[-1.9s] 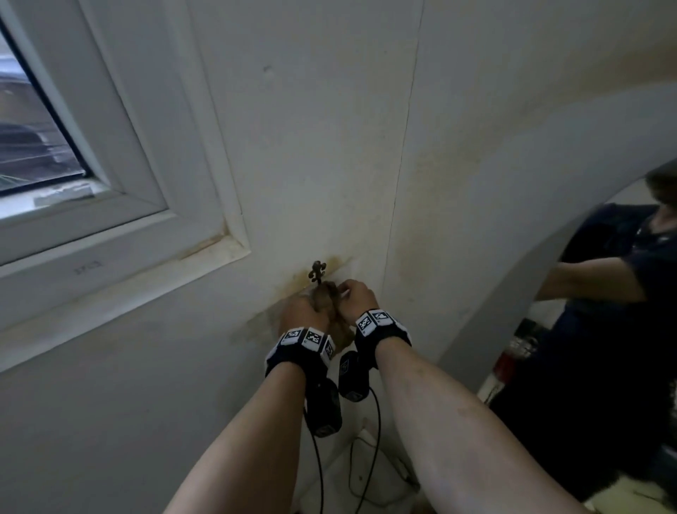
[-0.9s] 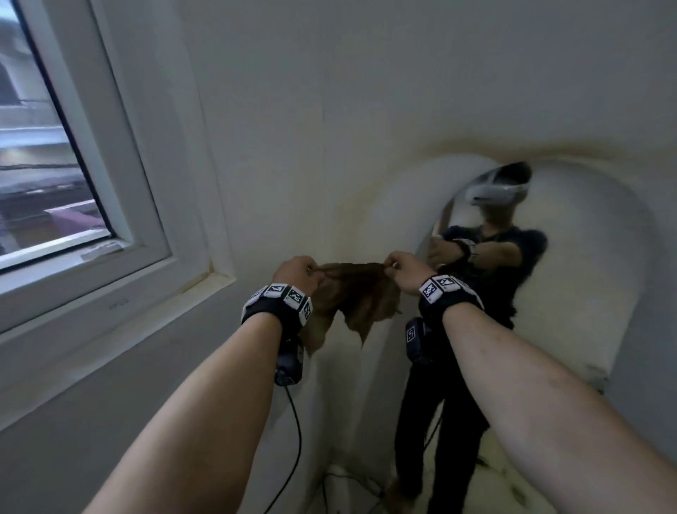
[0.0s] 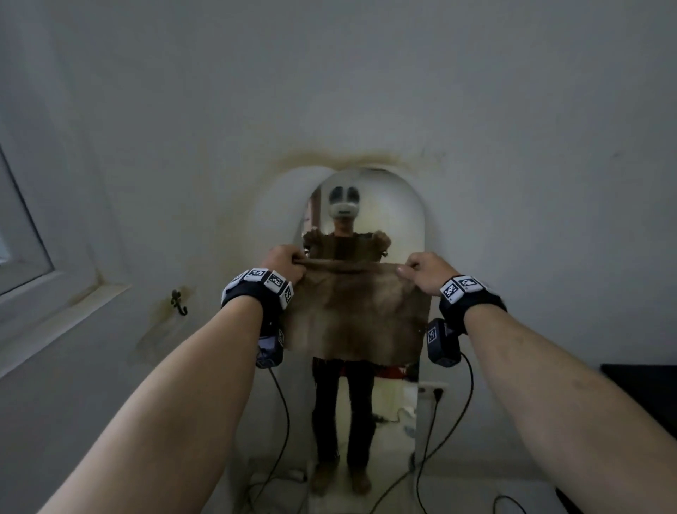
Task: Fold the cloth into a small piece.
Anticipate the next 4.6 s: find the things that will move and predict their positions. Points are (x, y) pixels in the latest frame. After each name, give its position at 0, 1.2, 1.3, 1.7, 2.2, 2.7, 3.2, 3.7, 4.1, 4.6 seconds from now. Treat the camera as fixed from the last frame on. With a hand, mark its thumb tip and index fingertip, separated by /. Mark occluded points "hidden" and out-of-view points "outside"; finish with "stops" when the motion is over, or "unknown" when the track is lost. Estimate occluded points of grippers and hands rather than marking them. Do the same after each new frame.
brown cloth: (355, 312) (405, 302) (406, 300) (399, 296) (378, 300) (380, 277) (393, 282) (386, 284) (384, 274) (388, 265)
left hand: (300, 268)/(306, 264) (407, 270)/(406, 266) (408, 269)/(411, 265) (403, 262)/(407, 259) (361, 249)/(363, 255) (352, 213)/(355, 230) (383, 270)/(376, 264) (367, 271)/(362, 256) (368, 252)/(358, 255) (375, 242)/(369, 245)
right hand: (397, 268)/(404, 277) (415, 258)/(408, 257) (417, 256)/(408, 257) (421, 258)/(405, 255) (400, 271)/(405, 269) (390, 266)/(387, 260) (404, 264)/(400, 256) (412, 271)/(410, 258) (411, 257)/(411, 260) (411, 262)/(409, 256)

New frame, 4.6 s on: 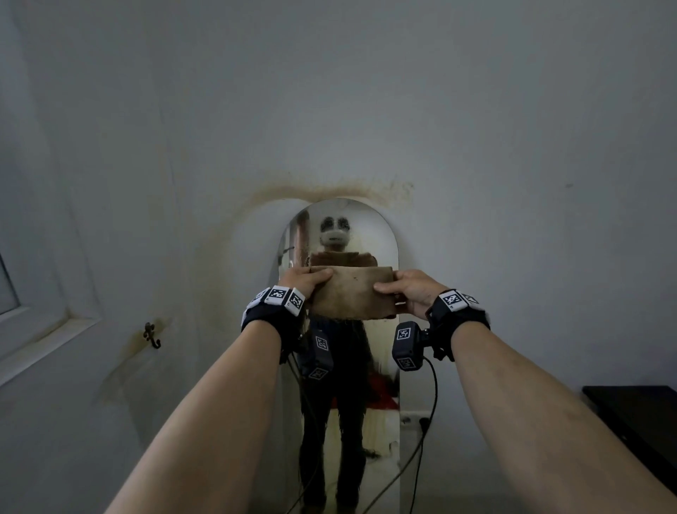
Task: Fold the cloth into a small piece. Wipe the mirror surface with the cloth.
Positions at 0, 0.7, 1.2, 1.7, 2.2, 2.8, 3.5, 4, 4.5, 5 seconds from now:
brown cloth: (352, 293) (353, 299) (350, 306) (359, 295) (355, 294) (359, 195) (364, 282) (384, 203) (390, 249) (387, 294)
left hand: (339, 270)/(334, 274) (357, 268)/(347, 289) (352, 276)/(356, 276) (349, 301)/(351, 293) (348, 283)/(355, 278) (311, 258)/(295, 237) stops
right hand: (374, 289)/(373, 284) (351, 296)/(352, 293) (355, 302)/(347, 286) (365, 299)/(362, 290) (348, 294)/(343, 290) (366, 204)/(358, 188) (365, 296)/(353, 275) (389, 212)/(380, 198) (384, 255)/(381, 245) (397, 307)/(385, 290)

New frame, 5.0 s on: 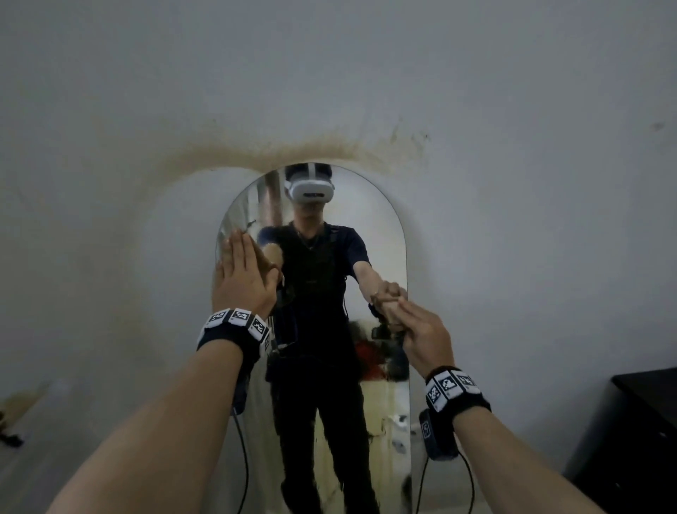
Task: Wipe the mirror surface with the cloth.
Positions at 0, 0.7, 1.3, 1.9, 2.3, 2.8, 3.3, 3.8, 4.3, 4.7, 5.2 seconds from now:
brown cloth: (394, 312) (332, 307) (305, 171) (300, 340) (282, 225) (270, 290) (258, 241) (242, 274) (225, 262) (263, 300) (272, 392)
left hand: (272, 269)/(242, 234) (269, 268)/(243, 232) (255, 274)/(236, 239) (245, 281)/(235, 241) (243, 287)/(230, 247) (230, 301)/(228, 261) (238, 313)/(225, 274) (247, 343)/(233, 308) (256, 381)/(242, 339) (247, 373)/(242, 337) (244, 385)/(243, 347)
right hand: (409, 330)/(391, 306) (341, 324)/(313, 301) (315, 192)/(302, 158) (299, 359)/(276, 338) (305, 241)/(287, 211) (280, 309)/(256, 290) (278, 256)/(260, 229) (244, 298)/(225, 281) (240, 279)/(220, 256) (268, 318)/(247, 301) (273, 419)/(254, 406)

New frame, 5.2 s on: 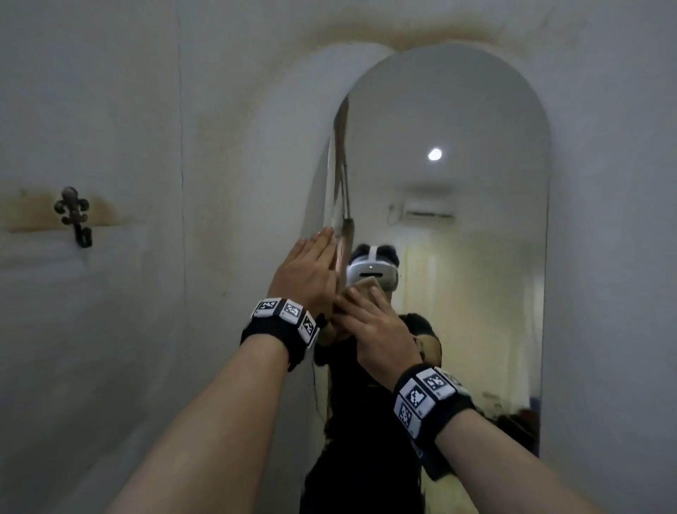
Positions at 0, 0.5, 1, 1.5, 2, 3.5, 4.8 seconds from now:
brown cloth: (358, 300) (353, 189) (332, 384) (424, 241) (389, 371) (487, 224) (518, 243)
left hand: (331, 269)/(334, 238) (335, 306)/(336, 263) (330, 316)/(329, 286) (335, 340)/(335, 293) (345, 335)/(334, 294) (365, 343)/(354, 308) (368, 351)/(354, 311)
right hand: (354, 332)/(331, 317) (365, 210)/(339, 183) (317, 425)/(301, 405) (442, 260)/(417, 232) (386, 395)/(364, 363) (511, 245)/(481, 217) (530, 261)/(502, 239)

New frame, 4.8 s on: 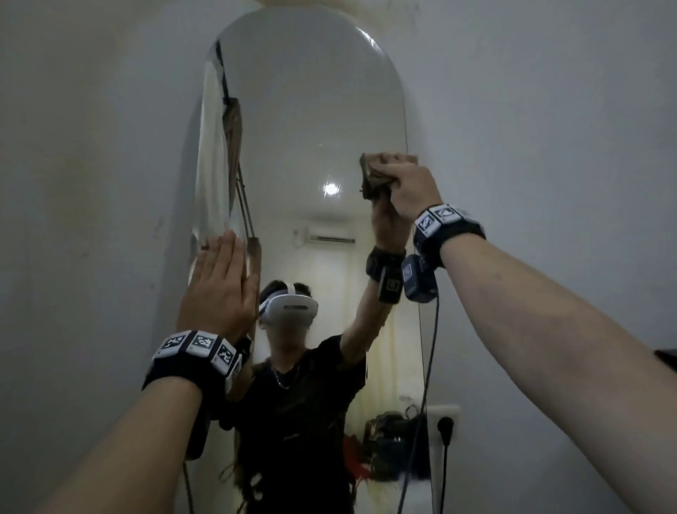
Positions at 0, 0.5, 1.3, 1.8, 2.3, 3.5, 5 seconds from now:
brown cloth: (386, 170) (403, 374) (371, 260) (379, 392) (346, 236) (299, 307) (239, 445)
left hand: (251, 275)/(235, 239) (244, 273)/(233, 240) (246, 302)/(237, 268) (250, 299)/(235, 263) (250, 299)/(236, 265) (239, 302)/(237, 264) (203, 343)/(211, 309)
right hand: (397, 184)/(374, 169) (421, 400)/(387, 373) (381, 278)/(356, 259) (387, 406)/(375, 385) (348, 252)/(330, 231) (300, 330)/(282, 307) (259, 461)/(222, 451)

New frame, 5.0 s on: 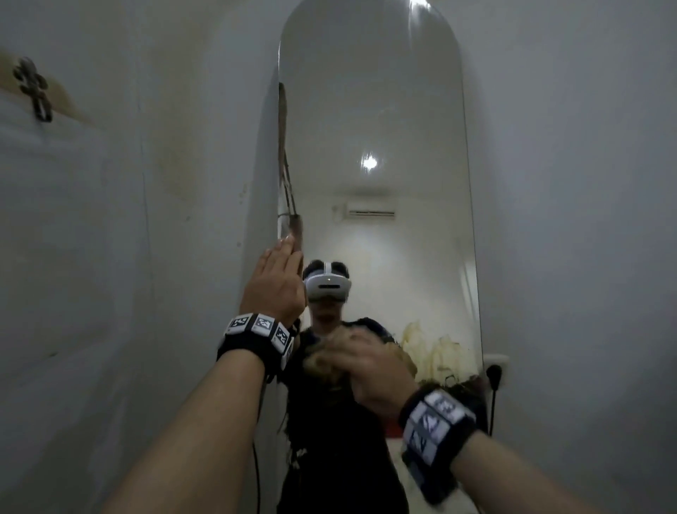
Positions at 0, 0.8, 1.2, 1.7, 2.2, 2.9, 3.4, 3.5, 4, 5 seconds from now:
brown cloth: (332, 354) (401, 427) (450, 267) (460, 426) (459, 513) (433, 394) outside (450, 471) (405, 334) (375, 229)
left hand: (293, 281)/(296, 256) (318, 303)/(313, 271) (329, 319)/(320, 284) (329, 317)/(319, 281) (326, 317)/(317, 281) (324, 422)/(313, 381) (332, 426)/(313, 381) (332, 425)/(313, 381) (328, 422)/(313, 379) (308, 406)/(295, 367)
right hand: (349, 365)/(319, 358) (407, 457)/(382, 432) (459, 273)/(446, 259) (466, 456)/(445, 420) outside (435, 419)/(420, 389) outside (468, 490)/(444, 467) (405, 349)/(391, 325) (385, 241)/(372, 229)

